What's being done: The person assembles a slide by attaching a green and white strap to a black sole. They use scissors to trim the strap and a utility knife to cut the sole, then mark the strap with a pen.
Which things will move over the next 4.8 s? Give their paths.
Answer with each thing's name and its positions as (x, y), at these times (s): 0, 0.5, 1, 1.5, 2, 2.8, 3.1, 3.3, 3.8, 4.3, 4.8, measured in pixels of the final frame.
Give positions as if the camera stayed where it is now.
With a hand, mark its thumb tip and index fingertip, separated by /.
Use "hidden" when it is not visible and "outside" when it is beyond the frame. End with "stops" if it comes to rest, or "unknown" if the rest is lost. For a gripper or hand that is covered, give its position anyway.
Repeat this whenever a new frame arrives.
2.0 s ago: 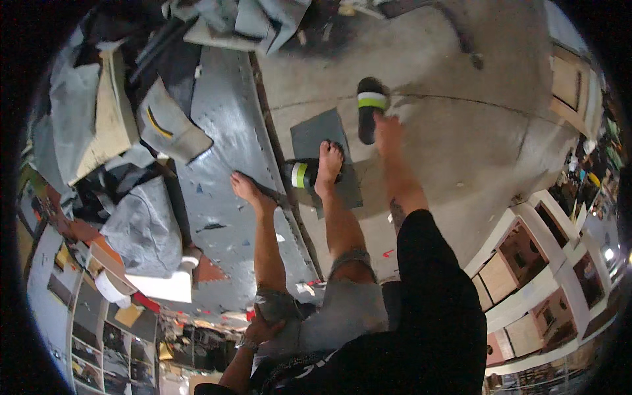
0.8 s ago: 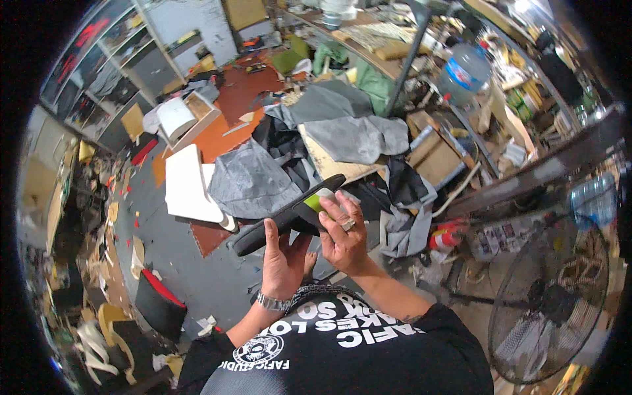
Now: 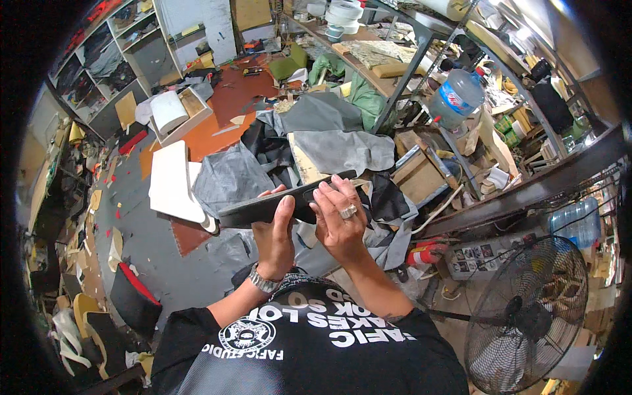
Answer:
black slide sandal with green and white strap: (286, 201) (289, 212) (290, 214) (260, 218) (273, 226) (274, 221) (275, 217) (278, 215) (289, 211) (288, 207) (294, 192)
left hand: (285, 200)/(278, 191) (297, 209)/(282, 198) (300, 208)/(290, 206) (275, 208)/(247, 204) (281, 206)/(276, 213) (282, 207)/(274, 208) (295, 219)/(265, 206) (302, 236)/(267, 206) (304, 235)/(265, 201) (308, 233)/(272, 203) (294, 219)/(269, 188)
right hand: (312, 205)/(317, 191) (323, 204)/(330, 201) (321, 204)/(327, 204) (291, 244)/(293, 240) (299, 235)/(302, 239) (303, 236)/(305, 240) (306, 234)/(309, 229) (313, 232)/(316, 227) (314, 234)/(316, 233) (313, 234)/(313, 232) (333, 215)/(333, 212)

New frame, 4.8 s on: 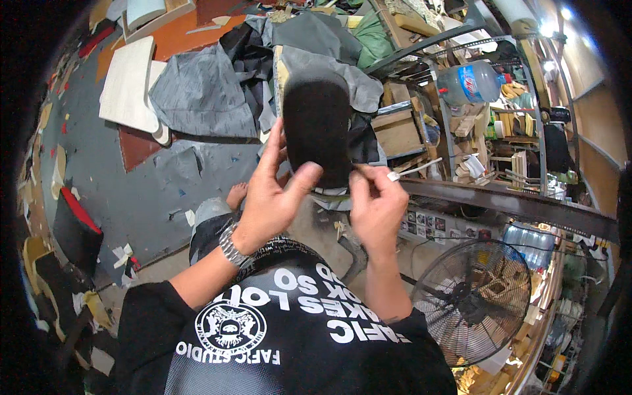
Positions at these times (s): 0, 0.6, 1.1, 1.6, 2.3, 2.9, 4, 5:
black slide sandal with green and white strap: (318, 133) (349, 144) (351, 159) (309, 165) (205, 152) (101, 117) outside outside
left hand: (316, 171)/(284, 119) (329, 197)/(315, 163) (272, 126)/(290, 132) (322, 188)/(321, 168) (223, 173)/(218, 156) (105, 111)/(105, 116) outside outside
right hand: (357, 174)/(356, 170) (367, 170)/(361, 166) (379, 151)/(387, 142) (330, 176)/(331, 156) (221, 164)/(224, 147) (337, 229)/(340, 233) (294, 26)/(295, 31) outside

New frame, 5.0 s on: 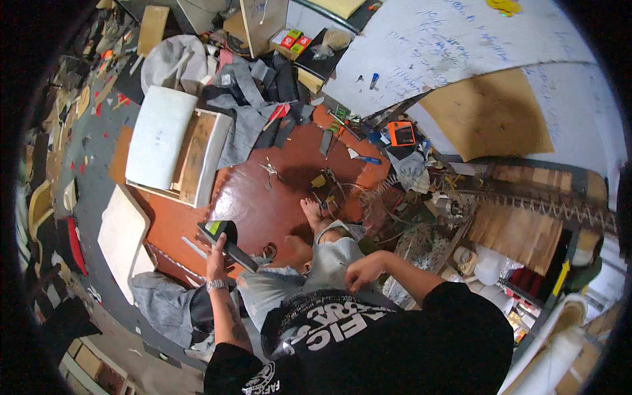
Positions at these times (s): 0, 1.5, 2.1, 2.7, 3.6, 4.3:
black slide sandal with green and white strap: (226, 244) (273, 212) (270, 219) (267, 214) stops
blue utility knife: (366, 159) hidden (373, 147) (292, 165) stops
left hand: (225, 237)/(223, 245) (275, 219)/(264, 217) (267, 225)/(262, 220) (277, 210)/(264, 213) (275, 219)/(265, 219) (271, 215)/(268, 213)
right hand: (352, 295)/(355, 295) (373, 150)/(376, 139) (372, 154)/(378, 144) (296, 172)/(293, 163) (281, 215)/(280, 212) (280, 209)/(278, 205)

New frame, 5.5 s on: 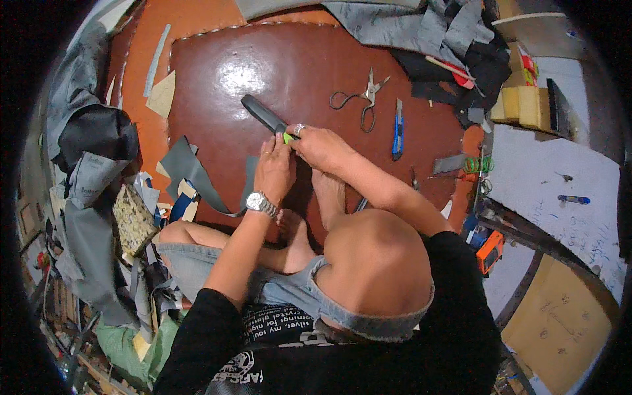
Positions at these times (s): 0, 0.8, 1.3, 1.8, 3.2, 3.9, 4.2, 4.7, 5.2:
black slide sandal with green and white strap: (276, 125) (291, 142) (288, 138) (294, 140) (288, 138) (284, 141) (283, 137) (280, 143) (278, 140)
left hand: (289, 155)/(284, 135) (304, 175)/(303, 164) (301, 168)/(300, 156) (302, 162)/(299, 147) (297, 156)/(296, 145) (295, 168)/(290, 154) (293, 162)/(290, 145) (296, 168)/(291, 156) (287, 166)/(288, 153)
right hand: (295, 145)/(292, 137) (319, 166)/(311, 157) (318, 163)/(310, 154) (325, 144)/(319, 128) (309, 154)/(302, 144) (305, 160)/(298, 153) (303, 152)/(299, 146) (304, 160)/(293, 154) (304, 160)/(293, 152)

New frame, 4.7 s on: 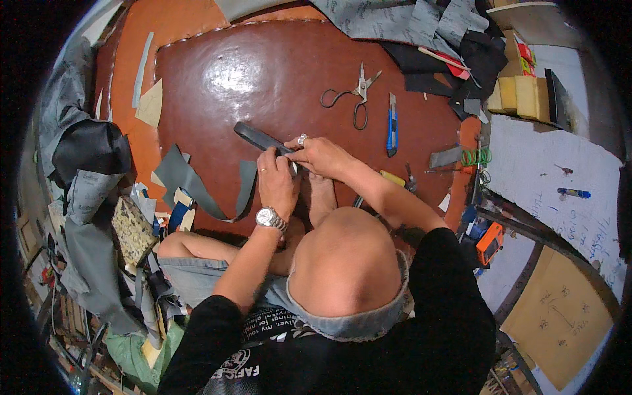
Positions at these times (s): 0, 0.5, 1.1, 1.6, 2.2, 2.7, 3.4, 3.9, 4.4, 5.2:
black slide sandal with green and white strap: (272, 146) (270, 143) (274, 143) (268, 144) (264, 145) (267, 144) (259, 143) (268, 145) stops
left hand: (290, 170)/(284, 158) (281, 168)/(281, 155) (278, 159)/(277, 144) (281, 167)/(275, 155) (271, 171)/(269, 145) (271, 166)/(269, 147) (263, 160)/(258, 152) (270, 158)/(267, 143) (275, 165)/(268, 146) (281, 174)/(271, 158)
right hand: (297, 161)/(286, 156) (297, 162)/(286, 155) (296, 153)/(289, 142) (289, 157)/(282, 152) (287, 159)/(279, 153) (286, 156)/(275, 152) (269, 151)/(265, 146) (288, 154)/(281, 142) (283, 151)/(281, 145) (280, 153)/(272, 147)

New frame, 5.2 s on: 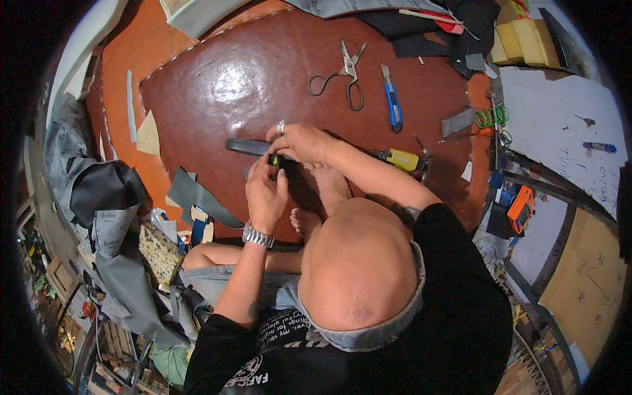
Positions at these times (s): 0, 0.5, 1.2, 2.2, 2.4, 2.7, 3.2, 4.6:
black slide sandal with green and white strap: (267, 152) (279, 148) (306, 145) (282, 136) (271, 129) (269, 123) (285, 139) (274, 145)
left hand: (285, 174)/(271, 160) (250, 157)/(255, 140) (284, 169)/(281, 152) (265, 160)/(259, 147) (255, 157)/(254, 151) (265, 149)/(258, 151) (299, 170)/(285, 170) (248, 153)/(255, 157)
right hand: (280, 153)/(270, 148) (307, 128)/(301, 123) (310, 158)/(318, 142) (303, 180)/(313, 176) (334, 117)/(336, 109) (353, 107)/(359, 98) (322, 128)/(325, 126) (292, 158)/(290, 143)

